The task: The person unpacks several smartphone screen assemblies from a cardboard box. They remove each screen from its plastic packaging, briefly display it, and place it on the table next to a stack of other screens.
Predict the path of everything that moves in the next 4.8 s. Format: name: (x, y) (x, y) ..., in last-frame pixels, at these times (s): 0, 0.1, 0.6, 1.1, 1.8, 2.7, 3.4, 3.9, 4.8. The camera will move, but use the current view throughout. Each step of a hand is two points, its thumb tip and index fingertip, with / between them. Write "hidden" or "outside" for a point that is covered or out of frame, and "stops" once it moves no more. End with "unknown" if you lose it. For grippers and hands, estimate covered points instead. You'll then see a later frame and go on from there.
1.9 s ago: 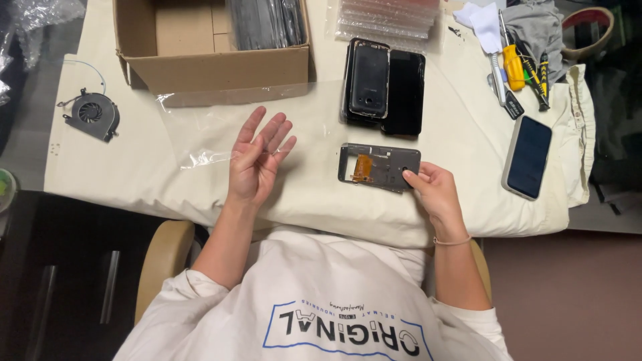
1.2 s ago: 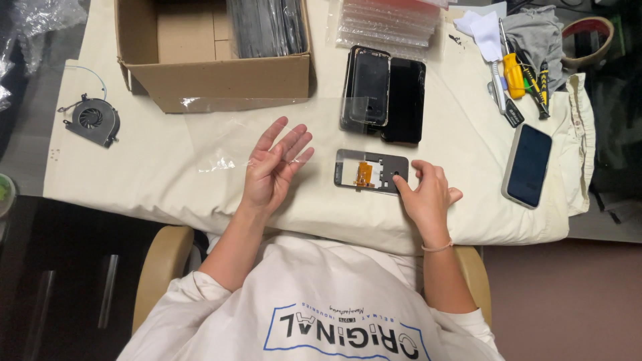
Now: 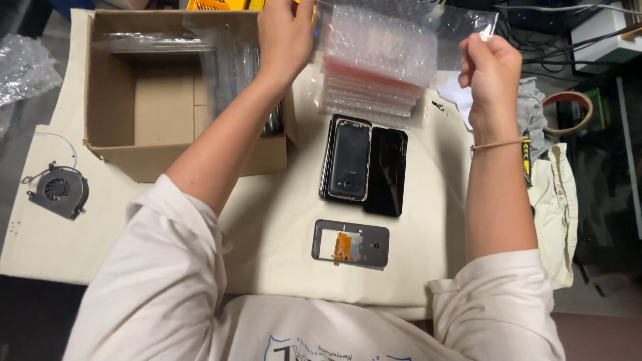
dark phone frame assembly with wide orange flex cable: (350, 244) (350, 244) (350, 244) (350, 244) (357, 249) (367, 260) (398, 168) (389, 167) (390, 166)
clear plastic sleeve: (401, 38) (400, 38) (385, 46) (384, 52) stops
left hand: outside/(308, 15) outside/(307, 10) (321, 7)/(311, 14) unknown
right hand: (473, 38)/(464, 50) (469, 32)/(460, 47) (443, 42)/(439, 61) (464, 129)/(464, 136) (372, 261)/(390, 235) (388, 260)/(400, 237) (407, 157)/(413, 150) (396, 158)/(411, 145) (260, 150)/(258, 133)

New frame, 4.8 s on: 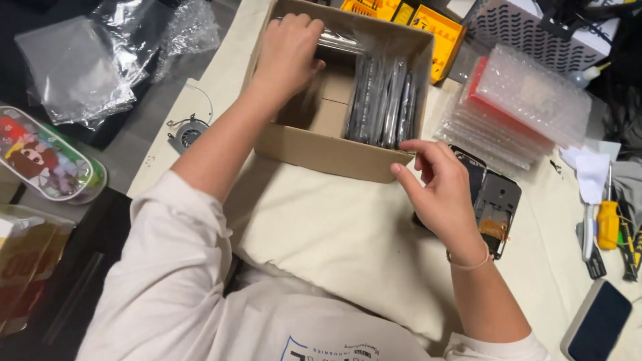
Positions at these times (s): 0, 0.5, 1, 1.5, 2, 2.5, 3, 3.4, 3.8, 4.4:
cracked phone screen with gray back: (326, 44) (329, 42) (362, 41) (426, 214) (437, 229) (396, 238) (391, 267) (390, 267) (390, 267) (405, 265)
clear plastic sleeve: (329, 40) (333, 34) (365, 33) (423, 208) (445, 238) (427, 249) (407, 278) (404, 276) (402, 271) (414, 267)
left hand: (322, 66)/(317, 35) (301, 20)/(328, 8) (337, 45)/(344, 41) (381, 194)/(381, 159) (426, 239)/(429, 226) (384, 241)/(393, 239) (398, 306)/(405, 283) (459, 318)/(453, 315) (356, 227)/(345, 226) (366, 233)/(362, 230)
right hand: (398, 167)/(401, 150) (397, 166)/(399, 152) (408, 163)/(433, 131) (469, 226)/(477, 208) (441, 287)/(446, 260) (483, 272)/(496, 269) (461, 313)/(464, 311) (458, 322)/(474, 324) (484, 306)/(483, 308) (478, 304)/(477, 302)

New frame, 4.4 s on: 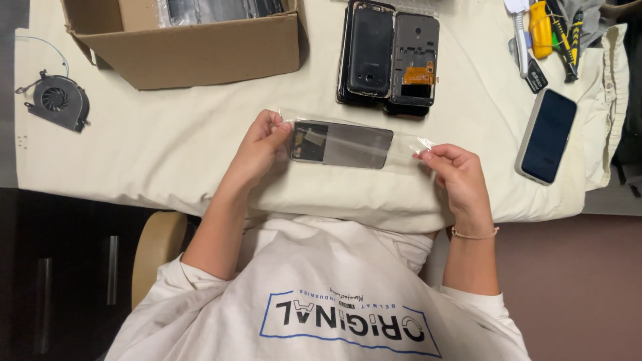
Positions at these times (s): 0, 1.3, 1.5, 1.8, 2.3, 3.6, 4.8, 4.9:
cracked phone screen with gray back: (341, 144) (343, 146) (347, 147) (361, 142) (346, 145) (362, 134) (382, 133) (384, 132)
clear plastic sleeve: (351, 143) (345, 145) (343, 141) (342, 133) (322, 132) (278, 125) (308, 113) (306, 112)
left hand: (289, 127)/(286, 127) (288, 131)/(298, 114) (283, 130)/(298, 113) (263, 130)/(298, 101) (261, 102)/(347, 103) (281, 120)/(308, 104) (259, 101)/(324, 95) (253, 104)/(320, 97)
right hand: (424, 155)/(423, 154) (395, 154)/(394, 154) (397, 153)/(399, 149) (415, 147)/(413, 143) (406, 148)/(400, 148) (420, 149)/(416, 141) (435, 148)/(431, 140) (436, 148)/(433, 140)

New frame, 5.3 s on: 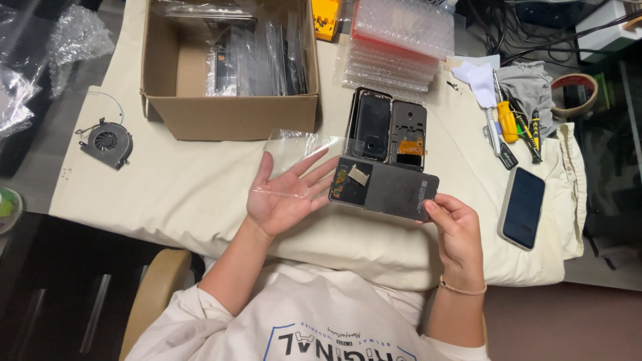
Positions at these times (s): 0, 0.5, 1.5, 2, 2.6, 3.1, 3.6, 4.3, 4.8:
cracked phone screen with gray back: (383, 190) (394, 192) (373, 208) (369, 208) (369, 208) (369, 208) (369, 208) (365, 203) (377, 193)
clear plastic sleeve: (304, 165) (279, 161) (289, 166) (353, 130) (414, 1) (404, 12) (402, 21) stops
left hand: (262, 152)/(323, 150) (241, 150)/(301, 142) (247, 155)/(307, 145) (312, 112)/(353, 109) outside outside (337, 5)/outside (332, 185)/(332, 177) (342, 167)/(342, 175)
right hand: (428, 203)/(427, 197) (434, 210)/(433, 202) (402, 224)/(418, 202) (418, 136)/(417, 131) (470, 2)/(474, 3) (454, 11)/(467, 6) (486, 65)/(492, 64) (409, 203)/(412, 198) (423, 205)/(423, 206)

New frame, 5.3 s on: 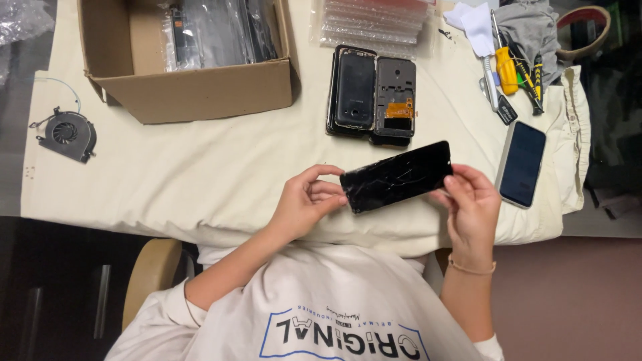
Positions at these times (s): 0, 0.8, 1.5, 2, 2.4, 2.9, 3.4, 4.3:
cracked phone screen with gray back: (396, 178) (402, 99) (391, 103) (394, 111) (399, 90) stops
silver-backed phone screen with long orange flex cable: hidden hidden hidden hidden outside outside outside (339, 99)
clear plastic sleeve: hidden hidden hidden hidden outside outside outside (333, 106)
left hand: (343, 201)/(343, 173) (391, 128)/(383, 124) (379, 134)/(369, 133) (300, 116)/(294, 97) (116, 5)/outside outside outside (296, 134)/(273, 124)
right hand: (447, 178)/(455, 168) (414, 57)/(416, 56) (405, 63)/(407, 62) (373, 58)/(377, 44) (222, 5)/(220, 2) outside outside (359, 117)/(356, 113)

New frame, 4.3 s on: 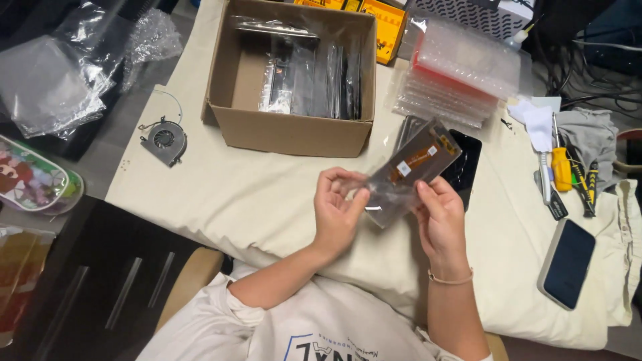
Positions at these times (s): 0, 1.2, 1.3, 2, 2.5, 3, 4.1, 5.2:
silver-backed phone screen with long orange flex cable: (413, 168) (374, 203) (377, 208) (382, 214) (389, 224) (397, 225) (388, 232) (410, 234)
clear plastic sleeve: (406, 172) (394, 214) (398, 218) (404, 224) (395, 230) (397, 228) (372, 220) (351, 212)
left hand: (367, 190)/(347, 176) (363, 205)/(357, 203) (367, 209)/(361, 207) (360, 211)/(355, 211) (368, 222)/(361, 222) (358, 215)/(361, 203) (339, 186)/(401, 205) (314, 180)/(384, 191)
right hand: (422, 184)/(419, 179) (470, 233)/(469, 227) (476, 231)/(476, 228) (500, 243)/(484, 239) (438, 247)/(435, 234) (437, 239)/(442, 235) (436, 245)/(435, 243) (450, 250)/(450, 244)

